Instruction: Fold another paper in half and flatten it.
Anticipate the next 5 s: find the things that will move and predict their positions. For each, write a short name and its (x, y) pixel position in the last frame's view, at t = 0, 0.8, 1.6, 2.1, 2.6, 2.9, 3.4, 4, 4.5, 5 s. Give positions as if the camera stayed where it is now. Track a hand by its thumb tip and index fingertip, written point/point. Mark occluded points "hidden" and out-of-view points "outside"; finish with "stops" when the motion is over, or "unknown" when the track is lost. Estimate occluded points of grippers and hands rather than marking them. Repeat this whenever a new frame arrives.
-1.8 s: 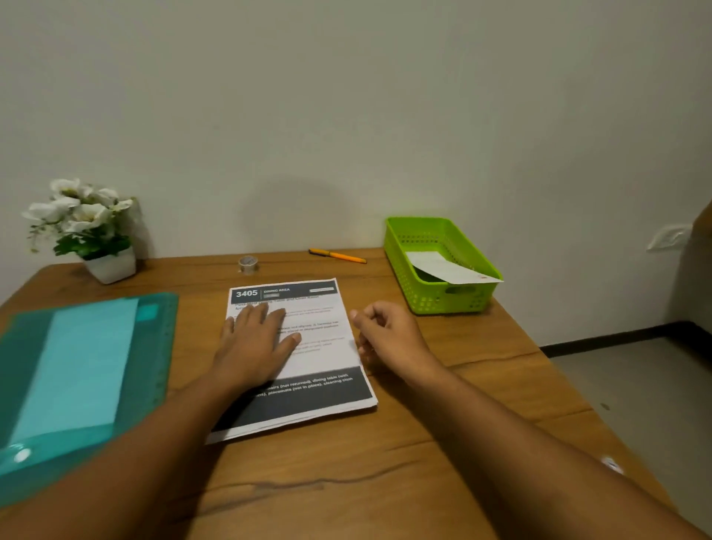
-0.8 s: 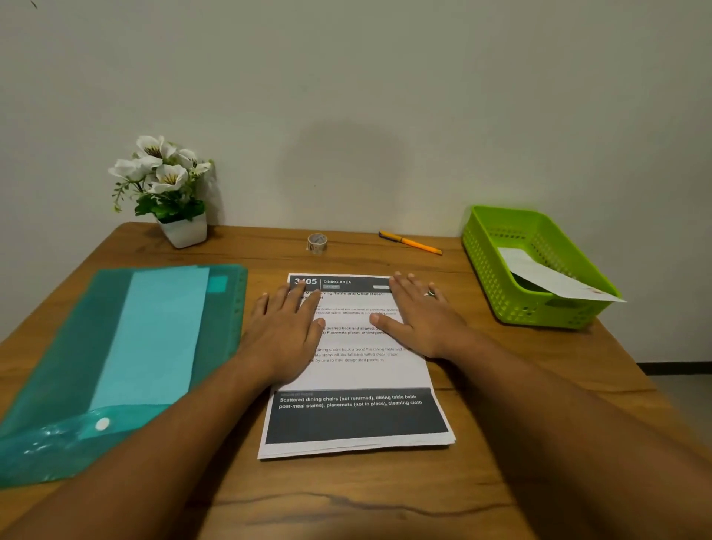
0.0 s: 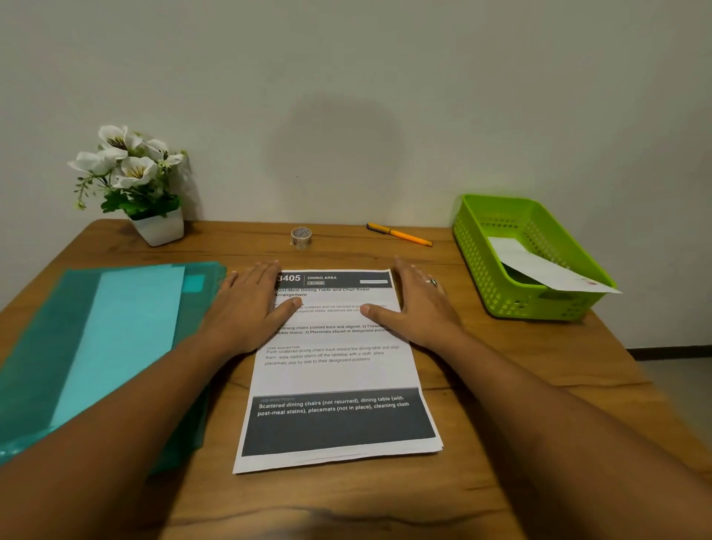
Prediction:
printed paper sheet 3405: (337, 362) (327, 360) (317, 380) (332, 371) (332, 372) (331, 371) (340, 385) (330, 359) (331, 363) (311, 362)
left hand: (302, 296)/(279, 260) (286, 294)/(281, 270) (312, 330)/(315, 298) (310, 327)/(284, 289) (309, 339)/(301, 302) (310, 338)/(301, 310) (316, 346)/(307, 309) (313, 330)/(312, 322) (323, 347)/(325, 319) (299, 346)/(285, 301)
right hand: (362, 304)/(396, 256) (393, 302)/(387, 295) (324, 337)/(321, 311) (384, 332)/(394, 299) (380, 334)/(394, 300) (381, 334)/(393, 300) (373, 344)/(389, 285) (359, 326)/(340, 303) (334, 350)/(342, 330) (323, 343)/(334, 309)

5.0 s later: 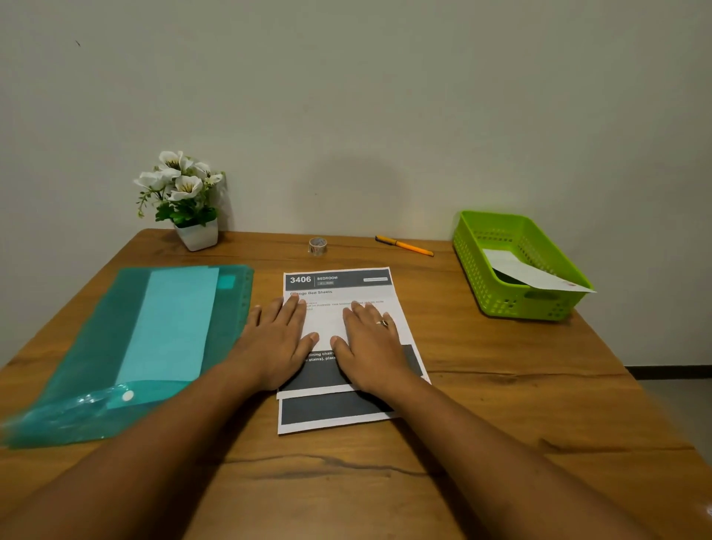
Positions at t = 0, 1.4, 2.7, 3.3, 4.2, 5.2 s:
printed paper sheet 3405: (326, 347) (342, 346) (351, 344) (346, 339) (353, 336) (354, 337)
left hand: (317, 331)/(304, 296) (322, 331)/(314, 296) (335, 343)/(317, 303) (344, 342)/(342, 284) (336, 356)/(321, 333) (327, 343)/(308, 306)
right hand: (337, 331)/(346, 303) (363, 327)/(382, 298) (370, 332)/(386, 299) (345, 345)/(345, 278) (389, 346)/(393, 336) (389, 339)/(402, 306)

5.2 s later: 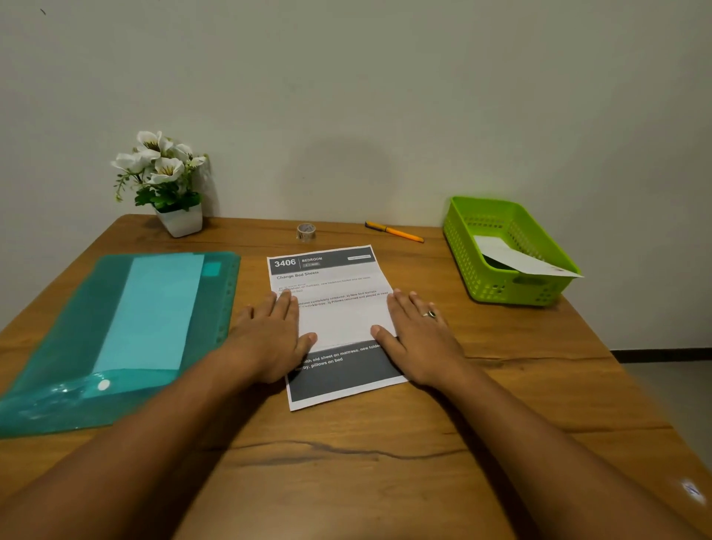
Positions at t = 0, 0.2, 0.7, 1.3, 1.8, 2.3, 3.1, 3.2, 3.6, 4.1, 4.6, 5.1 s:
printed paper sheet 3405: (343, 323) (342, 324) (340, 319) (316, 285) (317, 277) (316, 263) (317, 258) (323, 252) (346, 255) (339, 266) (333, 258) (329, 258)
left hand: (315, 329)/(296, 292) (316, 330)/(299, 298) (312, 338)/(299, 309) (320, 257)/(321, 253) (298, 230)/(296, 236) (256, 215)/(258, 222) (325, 207)/(326, 211) (321, 202)/(320, 206) (324, 213)/(314, 191) (326, 197)/(327, 199) (328, 192)/(326, 198) (289, 186)/(285, 195)
right hand: (378, 325)/(391, 292) (375, 324)/(390, 292) (372, 327)/(387, 293) (329, 261)/(325, 269) (344, 255)/(337, 266) (389, 255)/(386, 265) (362, 203)/(364, 182) (368, 203)/(368, 196) (361, 204)/(355, 214) (338, 208)/(330, 218) (334, 205)/(322, 212) (367, 242)/(362, 253)

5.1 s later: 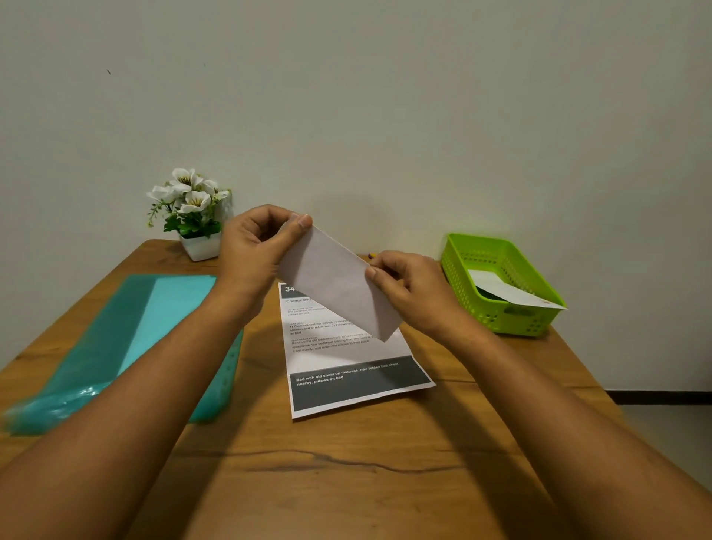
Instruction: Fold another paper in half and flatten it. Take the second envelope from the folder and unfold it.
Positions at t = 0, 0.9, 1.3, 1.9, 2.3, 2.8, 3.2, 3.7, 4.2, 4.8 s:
printed paper sheet 3405: (338, 282) (362, 321) (353, 325) (348, 321) (366, 321) (348, 322) (345, 318) (356, 322) (339, 326) (335, 333)
teal plastic folder: (142, 343) (142, 343) (142, 343) (142, 343) (142, 343) (142, 343) (142, 343) (142, 343) (142, 343) (172, 340)
left hand: (308, 220)/(304, 227) (327, 314)/(328, 290) (329, 329)/(325, 304) (326, 327)/(319, 301) (357, 330)/(348, 304) (323, 330)/(316, 302) (322, 329)/(315, 300) (323, 330)/(316, 301) (310, 329)/(300, 294) (141, 367)/(133, 367)
right hand: (371, 269)/(367, 279) (416, 300)/(403, 299) (391, 306)/(389, 297) (372, 327)/(376, 305) (388, 326)/(393, 305) (361, 329)/(371, 308) (344, 328)/(344, 307) (398, 327)/(399, 307) (377, 318)/(379, 298) (179, 367)/(188, 349)

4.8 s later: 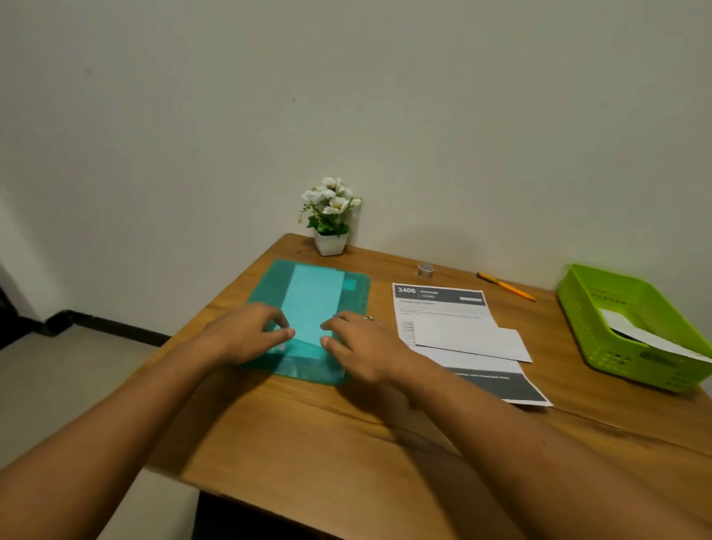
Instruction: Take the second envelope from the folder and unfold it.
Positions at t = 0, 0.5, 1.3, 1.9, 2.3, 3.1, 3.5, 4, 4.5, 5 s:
white envelope: hidden hidden (301, 307) (304, 309) (312, 322) (348, 235) (413, 257) (426, 279) (420, 287) (414, 287)
teal plastic folder: (309, 315) (302, 325) (301, 327) (301, 327) (302, 327) (303, 326) (295, 317) stops
left hand: (294, 330)/(285, 330) (271, 365)/(282, 341) (282, 348)/(273, 338) (270, 347)/(276, 335) (273, 354)/(278, 336) (291, 335)/(286, 330) (382, 272)/(387, 244) (409, 290)/(414, 277) (441, 313)/(439, 294) (435, 317)/(432, 323)
right hand: (323, 336)/(325, 325) (297, 372)/(309, 350) (308, 348)/(303, 341) (294, 357)/(302, 354) (308, 361)/(306, 359) (377, 200)/(371, 203) (440, 256)/(433, 256) (470, 305)/(470, 298) (449, 315)/(459, 307) (463, 328)/(461, 308)

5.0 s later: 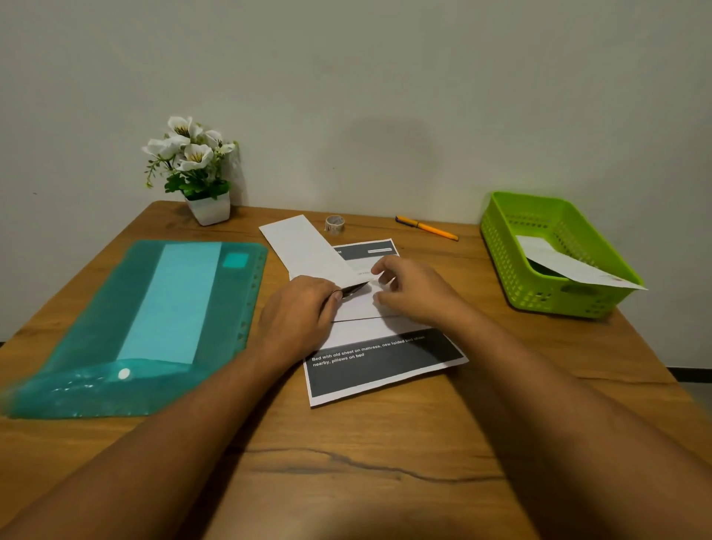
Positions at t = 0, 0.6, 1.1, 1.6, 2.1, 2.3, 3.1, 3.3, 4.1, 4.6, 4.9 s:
printed paper sheet 3405: (363, 304) (383, 319) (412, 331) (416, 327) (397, 333) (390, 339) (369, 332) (366, 330) (352, 318) (348, 311) (348, 306)
white envelope: (309, 254) (298, 254) (292, 254) (292, 255) (293, 256) (294, 257) (303, 258) (306, 260) (311, 258) (308, 256) (315, 259)
left hand: (339, 289)/(339, 293) (332, 288)/(333, 288) (335, 287)/(327, 290) (334, 286)/(328, 303) (336, 287)/(332, 300) (336, 288)/(332, 296) (340, 291)/(339, 294) (341, 293)/(341, 294) stops
right hand: (375, 294)/(373, 269) (388, 314)/(389, 288) (427, 317)/(438, 311) (439, 305)/(434, 291) (418, 310)/(415, 293) (408, 315)/(406, 297) (382, 307)/(382, 293) (370, 300)/(374, 283) (370, 307)/(374, 285) (372, 313)/(378, 289) (363, 305)/(375, 291)

